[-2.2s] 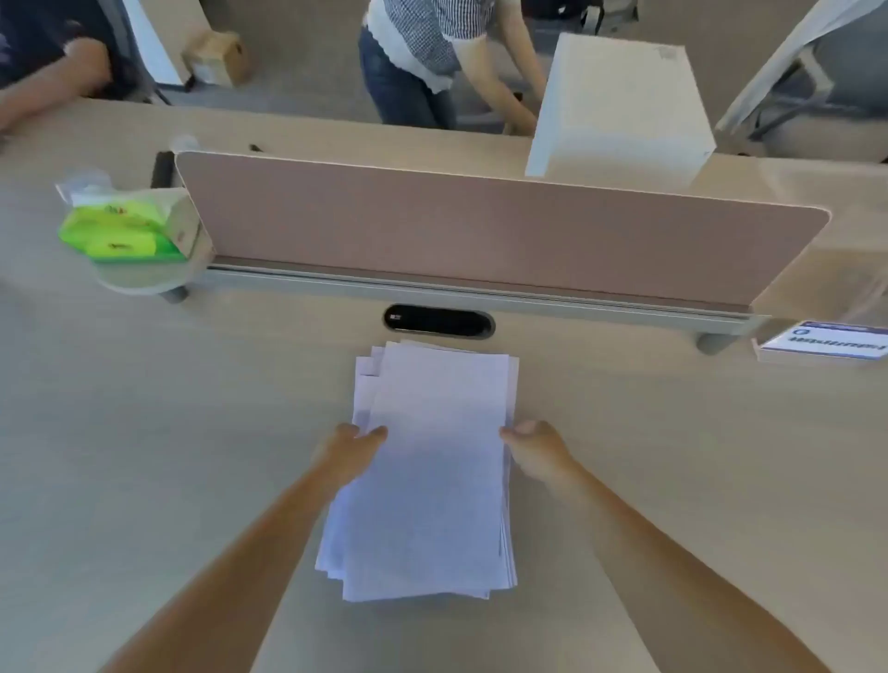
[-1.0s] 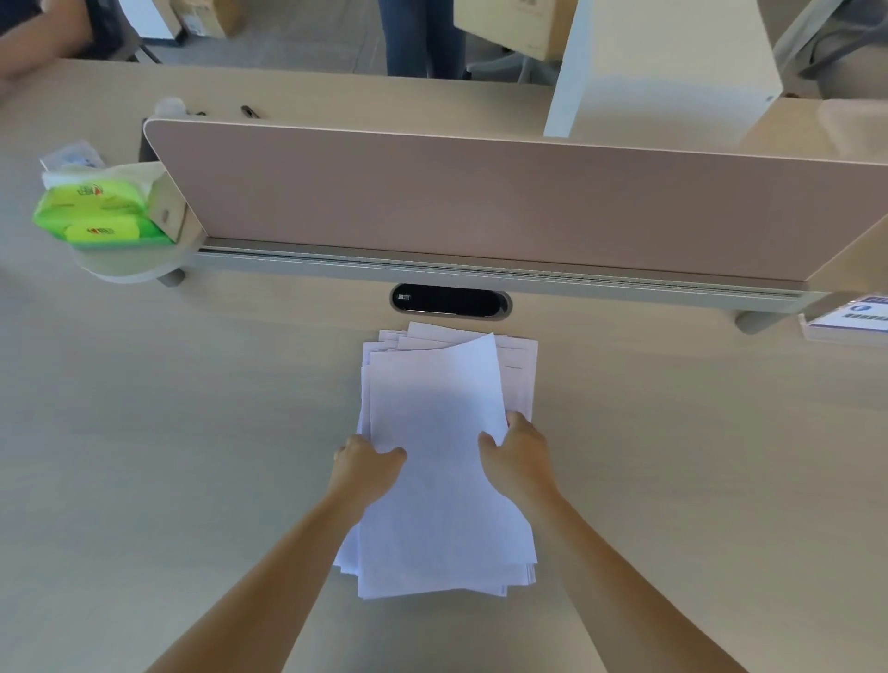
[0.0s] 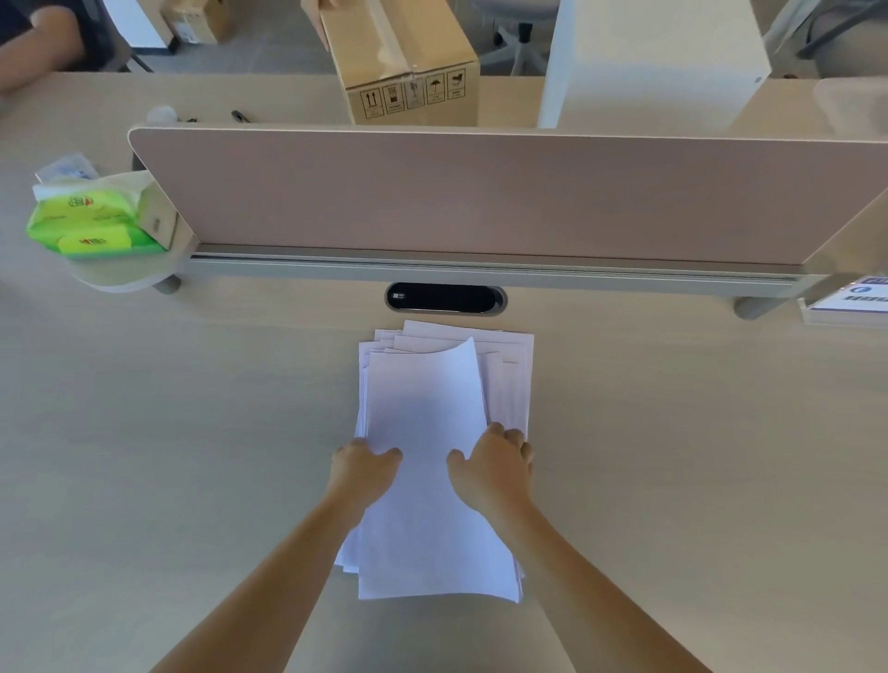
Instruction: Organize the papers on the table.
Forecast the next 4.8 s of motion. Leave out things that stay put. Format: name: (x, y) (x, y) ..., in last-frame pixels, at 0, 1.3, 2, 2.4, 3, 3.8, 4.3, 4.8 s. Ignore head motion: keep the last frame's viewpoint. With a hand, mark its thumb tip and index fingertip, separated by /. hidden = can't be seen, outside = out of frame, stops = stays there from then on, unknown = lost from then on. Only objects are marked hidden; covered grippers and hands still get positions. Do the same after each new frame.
stack of white paper sheets: (429, 465) (392, 420) (134, 455) (116, 465) (90, 505) (100, 526) outside outside
left hand: (392, 453)/(381, 459) (303, 430)/(311, 418) (61, 481)/(63, 438) (73, 464)/(69, 453) (28, 514)/(41, 463) (25, 532)/(62, 489) outside outside
right hand: (459, 449)/(486, 437) (453, 421)/(443, 419) (175, 456)/(178, 444) (162, 457)/(163, 439) (155, 485)/(154, 467) (157, 513)/(156, 495) outside outside

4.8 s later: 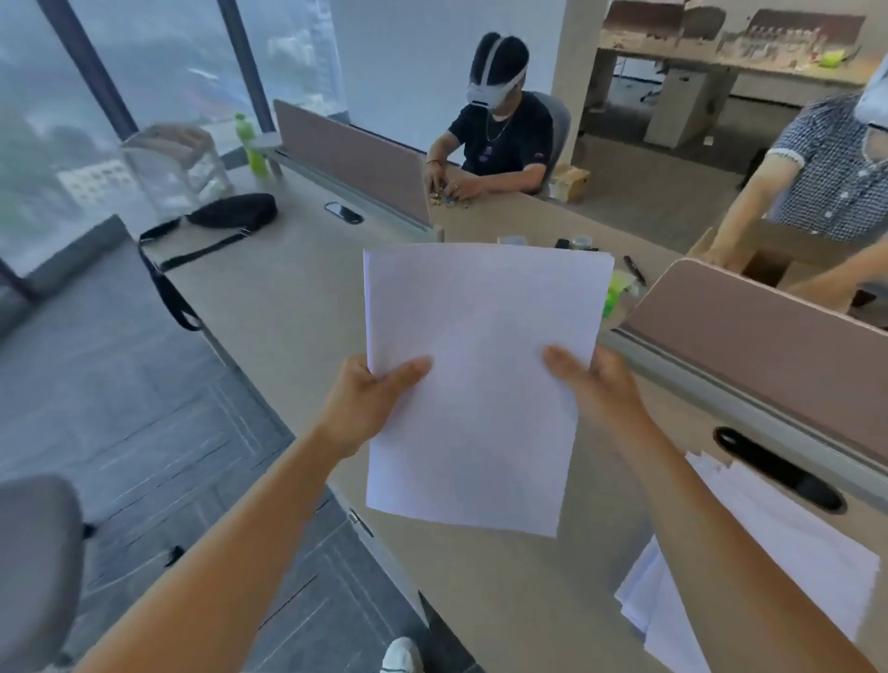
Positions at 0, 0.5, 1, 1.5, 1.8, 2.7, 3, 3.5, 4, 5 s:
stack of white paper sheets: (479, 386) (342, 387) (190, 344) (217, 263) (236, 219) (269, 193) (279, 187) (293, 230) (301, 237) (284, 216)
left hand: (428, 362)/(427, 377) (285, 357)/(299, 372) (144, 318)/(166, 336) (184, 256)/(196, 264) (213, 218)/(220, 220) (256, 199)/(258, 204) (255, 190)/(256, 205) (281, 212)/(274, 222) (292, 220)/(285, 229) (297, 202)/(292, 210)
right hand: (540, 348)/(535, 340) (383, 319)/(389, 320) (252, 286)/(229, 296) (255, 238)/(238, 236) (264, 218)/(249, 223) (281, 203)/(270, 183) (289, 193)/(290, 206) (318, 230)/(313, 233) (328, 242)/(323, 241) (327, 221)/(323, 225)

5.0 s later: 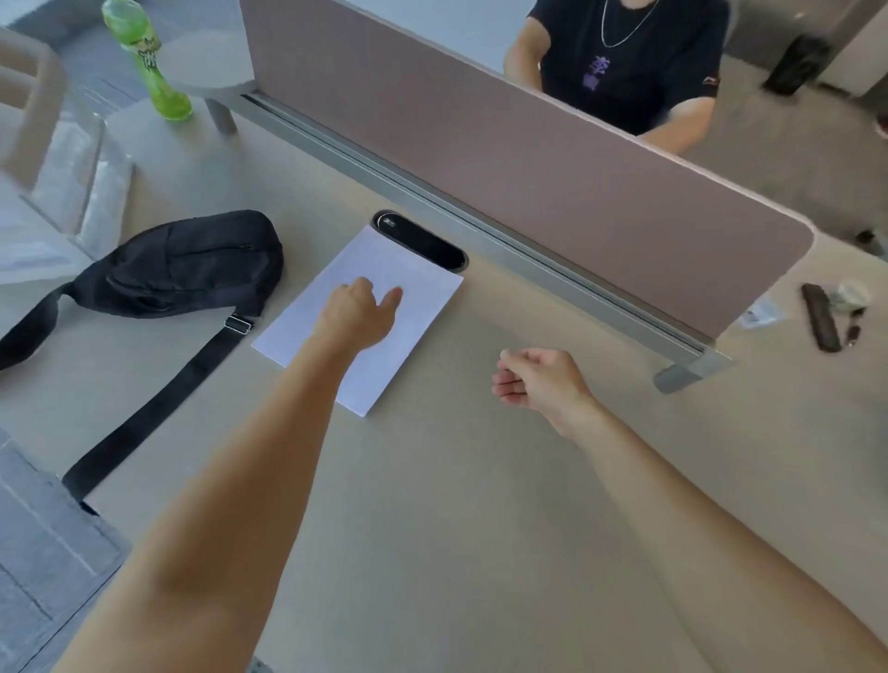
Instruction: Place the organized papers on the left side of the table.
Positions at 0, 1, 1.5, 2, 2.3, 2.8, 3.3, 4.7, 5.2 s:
left hand: (395, 287)/(364, 289) outside unknown

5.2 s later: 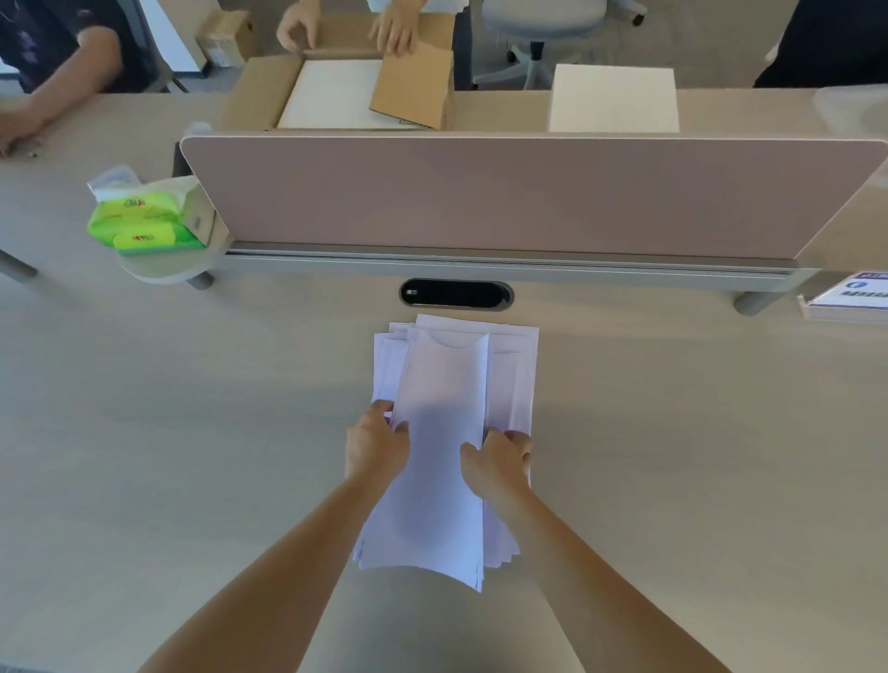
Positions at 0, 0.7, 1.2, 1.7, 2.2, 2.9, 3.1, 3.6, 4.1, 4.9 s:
stack of white paper sheets: (436, 451) (427, 464) (280, 423) (114, 505) (114, 515) (73, 516) (79, 530) (79, 528) (82, 526) (159, 506)
left hand: (397, 423)/(400, 417) (400, 430)/(392, 428) (238, 430)/(225, 420) (28, 553)/(36, 512) (70, 523)/(68, 501) outside/(2, 512) outside/(4, 509) outside/(17, 503) outside/(16, 512) (100, 517)/(87, 512)
right hand: (473, 452)/(474, 455) (466, 439)/(469, 441) (321, 423)/(319, 425) (147, 533)/(152, 502) (111, 553)/(110, 505) (85, 509)/(96, 488) (75, 538)/(106, 495) (51, 532)/(105, 495) (78, 517)/(125, 489) (174, 494)/(186, 477)

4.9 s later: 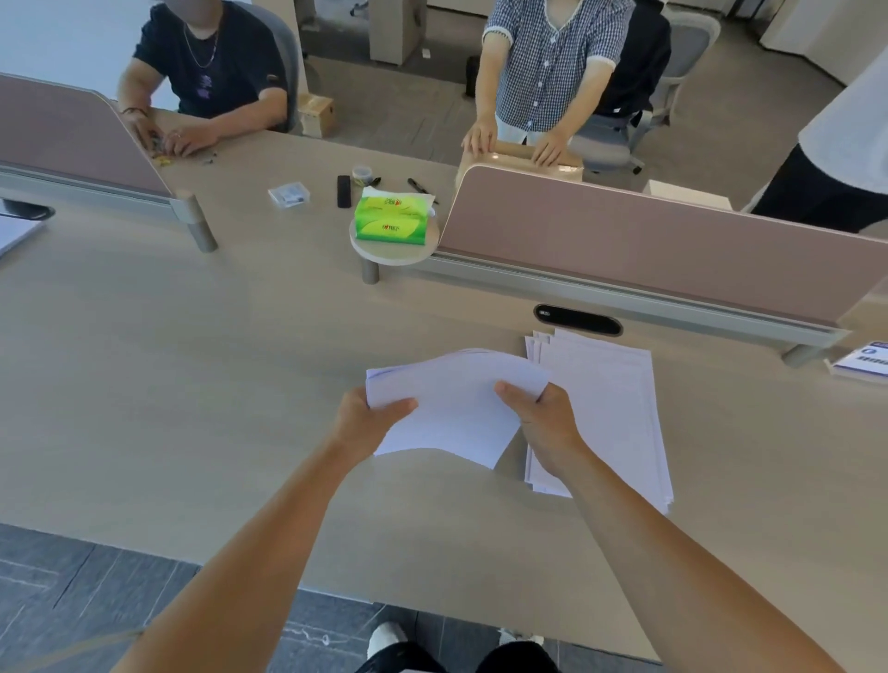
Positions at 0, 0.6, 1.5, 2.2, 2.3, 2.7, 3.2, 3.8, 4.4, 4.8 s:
stack of white paper sheets: (452, 404) (588, 397) (597, 419) (594, 423) (592, 426) (583, 439) (569, 452) (463, 360) (439, 386) (436, 398)
left hand: (418, 402)/(403, 398) (556, 354)/(549, 354) (563, 379)/(565, 378) (567, 377)/(569, 378) (563, 380)/(564, 386) (549, 393)/(548, 396) (539, 410)/(529, 409) (427, 355)/(416, 341) (407, 368)/(404, 349) (395, 378)/(396, 366)
right hand: (496, 385)/(497, 377) (633, 381)/(658, 394) (638, 412)/(631, 414) (626, 406)/(629, 411) (624, 406)/(624, 411) (621, 420)/(623, 421) (601, 418)/(602, 421) (496, 366)/(500, 353) (471, 372)/(476, 361) (474, 378)/(478, 366)

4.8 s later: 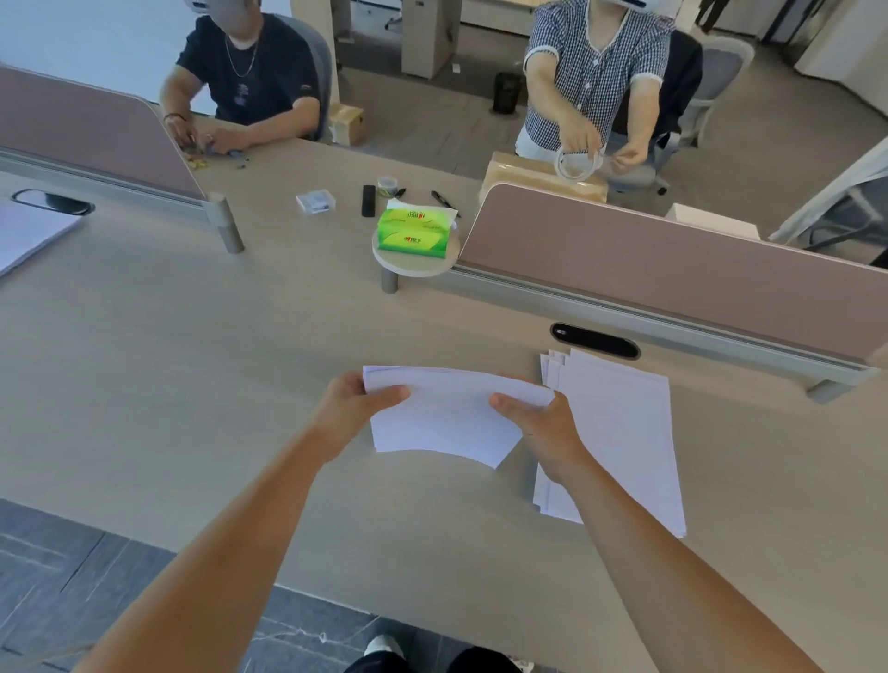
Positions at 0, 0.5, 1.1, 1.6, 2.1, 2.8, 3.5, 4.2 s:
stack of white paper sheets: (448, 413) (445, 416) (455, 415) (486, 413) (454, 418) (458, 396) (452, 388) (229, 421)
left hand: (408, 391)/(410, 378) (408, 402)/(407, 385) (416, 406)/(409, 400) (408, 414)/(407, 415) (422, 402)/(418, 401) (424, 388)/(415, 377) (422, 388)/(411, 387) (148, 391)/(139, 433)
right hand: (487, 396)/(492, 383) (489, 401)/(490, 392) (515, 372)/(524, 352) (377, 428)/(381, 357) (491, 419)/(516, 349) (497, 390)/(499, 391) (483, 362)/(495, 389) (283, 359)/(273, 364)

